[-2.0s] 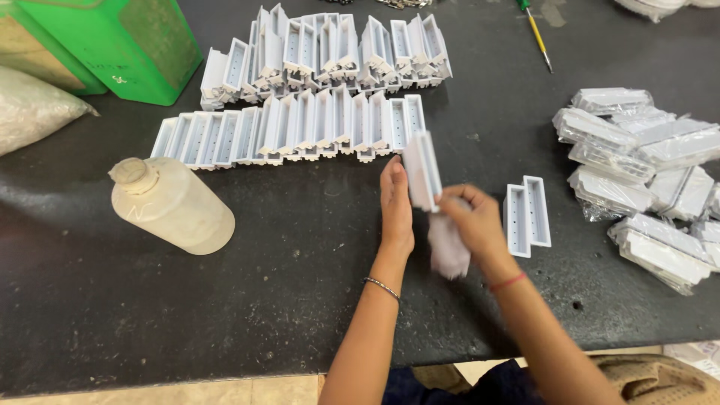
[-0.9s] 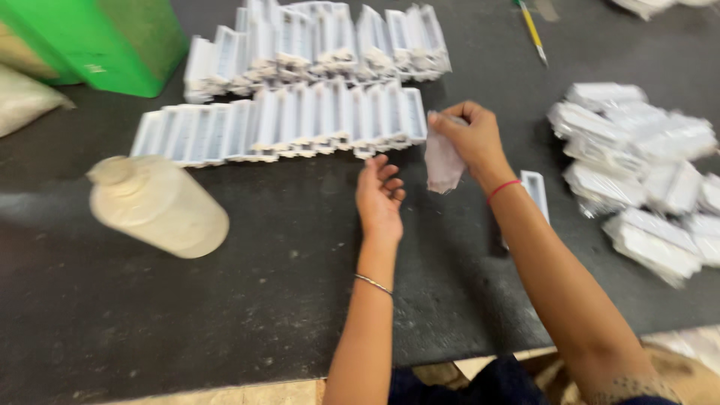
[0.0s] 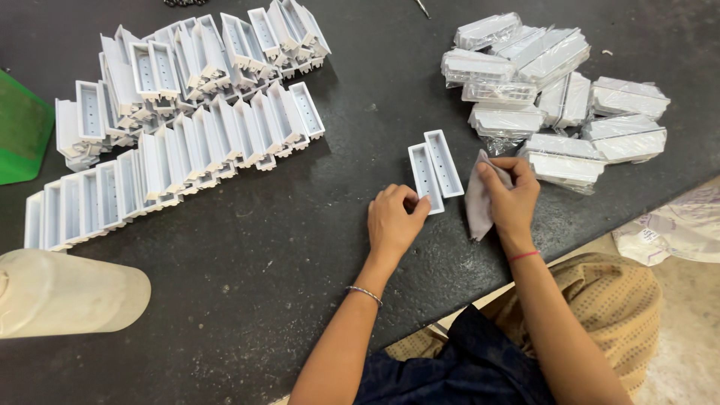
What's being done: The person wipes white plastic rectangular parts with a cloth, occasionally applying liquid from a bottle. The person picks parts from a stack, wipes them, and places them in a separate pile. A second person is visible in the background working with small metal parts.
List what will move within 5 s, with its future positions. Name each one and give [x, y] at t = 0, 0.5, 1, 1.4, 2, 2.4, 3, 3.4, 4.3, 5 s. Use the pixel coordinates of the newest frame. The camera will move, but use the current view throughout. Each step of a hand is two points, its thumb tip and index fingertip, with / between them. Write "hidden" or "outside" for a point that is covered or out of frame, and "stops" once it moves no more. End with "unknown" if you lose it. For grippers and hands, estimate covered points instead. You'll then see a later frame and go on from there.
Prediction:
pale mauve wiping cloth: [480, 200] [486, 197] [491, 184] [447, 208] [413, 270] [418, 267] [431, 244] [469, 237] [465, 208] [406, 216]
translucent plastic bottle: [65, 294] [65, 294] [73, 276] [180, 285] [360, 275] [358, 275] [379, 230] [413, 219] [170, 239] [170, 239]
white rectangular plastic part: [425, 178] [374, 205] [366, 210] [366, 210] [366, 210] [366, 210] [366, 210] [366, 210] [366, 210] [380, 206]
left hand: [428, 200]/[416, 205] [374, 220]/[360, 226] [120, 259]/outside [227, 281]/[134, 289] [361, 305]/[323, 253] [362, 315]/[322, 253] [330, 281]/[299, 212] [376, 262]/[344, 205] [240, 265]/[211, 273] [362, 192]/[353, 179]
right hand: [480, 167]/[489, 165] [493, 164]/[499, 160] [480, 158]/[483, 156] [454, 168]/[447, 160] [407, 272]/[406, 248] [397, 282]/[401, 249] [431, 215]/[426, 199] [462, 210]/[464, 194] [478, 179]/[468, 165] [413, 191]/[401, 185]

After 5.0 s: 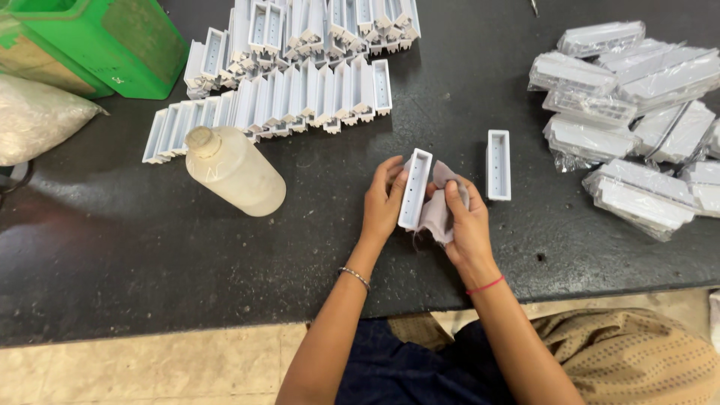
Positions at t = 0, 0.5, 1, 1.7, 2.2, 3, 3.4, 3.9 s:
pale mauve wiping cloth: [439, 207] [453, 195] [414, 165] [397, 222] [396, 239] [392, 159] [374, 196] [371, 204]
white rectangular plastic part: [415, 189] [384, 172] [388, 171] [389, 168] [388, 170] [390, 172] [385, 169] [383, 167]
left hand: [404, 174]/[400, 160] [378, 144]/[399, 155] [384, 144]/[404, 141] [378, 148]/[393, 140] [378, 147]/[396, 140] [385, 145]/[397, 137] [375, 145]/[391, 137] [375, 142]/[390, 141]
right hand: [452, 184]/[443, 176] [469, 167]/[462, 161] [413, 147]/[410, 131] [385, 197]/[379, 187] [384, 219]/[383, 208] [386, 143]/[381, 131] [382, 200]/[367, 190] [384, 210]/[367, 201]

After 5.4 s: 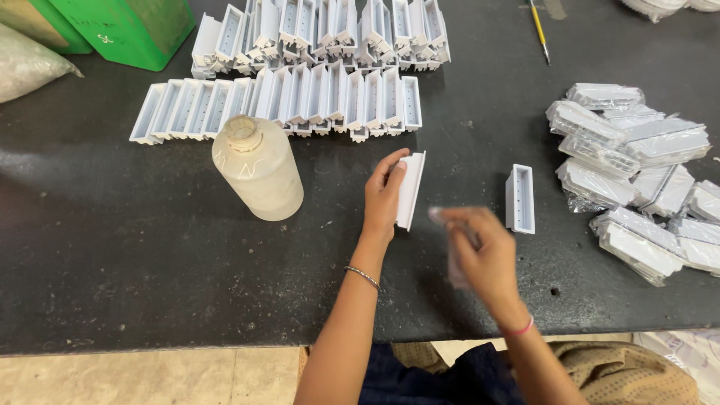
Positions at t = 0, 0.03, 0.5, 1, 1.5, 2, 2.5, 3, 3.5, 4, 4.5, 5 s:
pale mauve wiping cloth: [456, 253] [460, 247] [428, 200] [459, 251] [430, 210] [456, 263] [468, 275] stops
white rectangular plastic part: [409, 190] [411, 190] [418, 192] [400, 185] [403, 189] [405, 186] [413, 196] [410, 202] [425, 199] [444, 136] [425, 95] [429, 103]
left hand: [402, 164]/[408, 153] [404, 165]/[409, 153] [414, 167]/[413, 153] [390, 161]/[412, 157] [400, 174]/[420, 166] [386, 166]/[402, 161] [407, 175]/[410, 167] [403, 174]/[416, 176] [422, 195]/[394, 165] [442, 166]/[441, 144] [427, 123]/[426, 112] [506, 197]/[480, 173]
right hand: [453, 227]/[442, 213] [456, 218]/[445, 204] [432, 203]/[425, 188] [453, 224]/[444, 210] [427, 180]/[427, 165] [449, 246]/[444, 230] [473, 249]/[470, 236] [475, 248]/[470, 236] [472, 246]/[469, 235] stops

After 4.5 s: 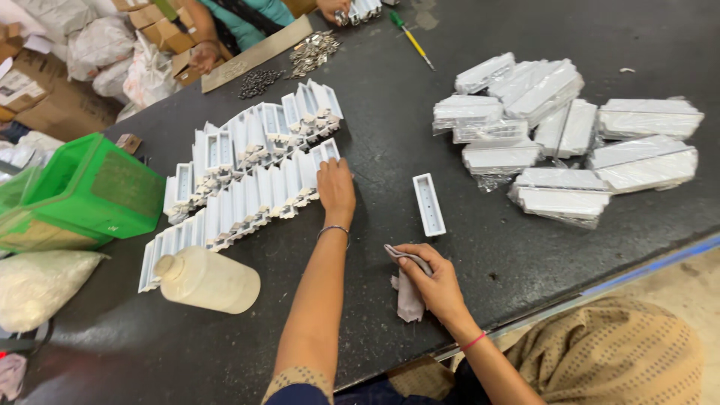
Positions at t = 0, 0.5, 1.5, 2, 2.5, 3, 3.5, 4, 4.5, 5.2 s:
pale mauve wiping cloth: [408, 288] [414, 290] [411, 232] [375, 261] [374, 262] [394, 220] [376, 241] [370, 243] [372, 259] [370, 230]
white rectangular plastic part: [429, 205] [429, 203] [330, 223] [338, 227] [340, 229] [340, 231] [340, 233] [340, 233] [331, 232] [323, 239]
left hand: [352, 171]/[346, 163] [447, 198]/[421, 187] [351, 199]/[358, 182] [357, 197]/[364, 185] [359, 199]/[367, 187] [361, 200]/[369, 188] [362, 201]/[368, 188] [360, 201]/[366, 189] [350, 200]/[357, 188] [349, 202]/[351, 193]
right hand: [402, 260]/[396, 251] [408, 260]/[404, 249] [406, 205]/[404, 193] [367, 237]/[356, 232] [368, 237]/[356, 231] [386, 192]/[384, 180] [367, 223]/[356, 216] [362, 221]/[348, 215] [390, 259]/[369, 257] [364, 217]/[350, 212]

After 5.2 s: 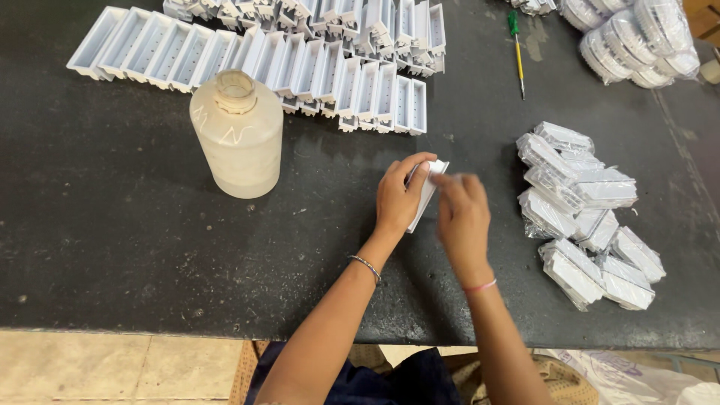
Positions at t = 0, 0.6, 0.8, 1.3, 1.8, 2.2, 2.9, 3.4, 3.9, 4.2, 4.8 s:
pale mauve wiping cloth: [442, 208] [460, 245] [469, 209] [438, 235] [407, 222] [425, 233] [446, 206] [400, 231] [481, 233] [479, 234] [471, 232]
white rectangular plastic part: [426, 195] [424, 189] [425, 196] [422, 188] [415, 185] [411, 184] [418, 190] [403, 182] [393, 188] [381, 191] [379, 180]
left hand: [425, 164]/[430, 156] [419, 157]/[434, 153] [423, 164]/[439, 162] [413, 159]/[428, 156] [403, 159]/[416, 157] [398, 158]/[411, 154] [416, 163]/[433, 158] [401, 152]/[419, 152] [399, 165]/[399, 153] [387, 169]/[385, 158] [385, 204]/[367, 171]
right hand: [444, 192]/[435, 178] [467, 224]/[463, 205] [477, 184]/[474, 166] [441, 210]/[431, 195] [414, 236]/[405, 220] [423, 238]/[415, 223] [454, 178]/[456, 163] [411, 244]/[398, 230] [495, 214]/[496, 198] [495, 214]/[501, 203] [487, 211]/[492, 202]

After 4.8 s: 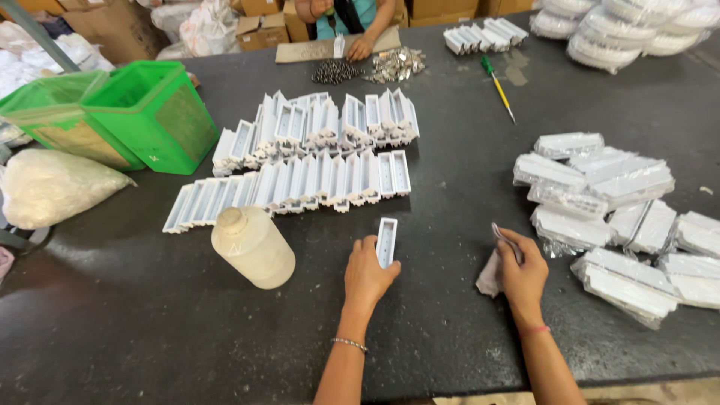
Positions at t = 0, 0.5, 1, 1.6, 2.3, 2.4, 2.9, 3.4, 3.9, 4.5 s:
pale mauve wiping cloth: [493, 268] [487, 269] [484, 262] [465, 223] stops
white rectangular plastic part: [386, 243] [385, 153] [377, 151] [382, 128] [389, 102] [387, 103] [388, 103] [389, 101] [389, 100] [398, 100]
left hand: [397, 263]/[375, 238] [398, 175]/[379, 159] [383, 163]/[378, 159] [384, 150]/[384, 149] [408, 123]/[395, 91] [404, 122]/[388, 93] [393, 119]/[387, 106] [388, 107]/[382, 105] [393, 114]/[384, 106] [395, 111]/[388, 105]
right hand: [501, 243]/[503, 232] [494, 243]/[494, 233] [491, 236]/[492, 226] [470, 200]/[471, 191] stops

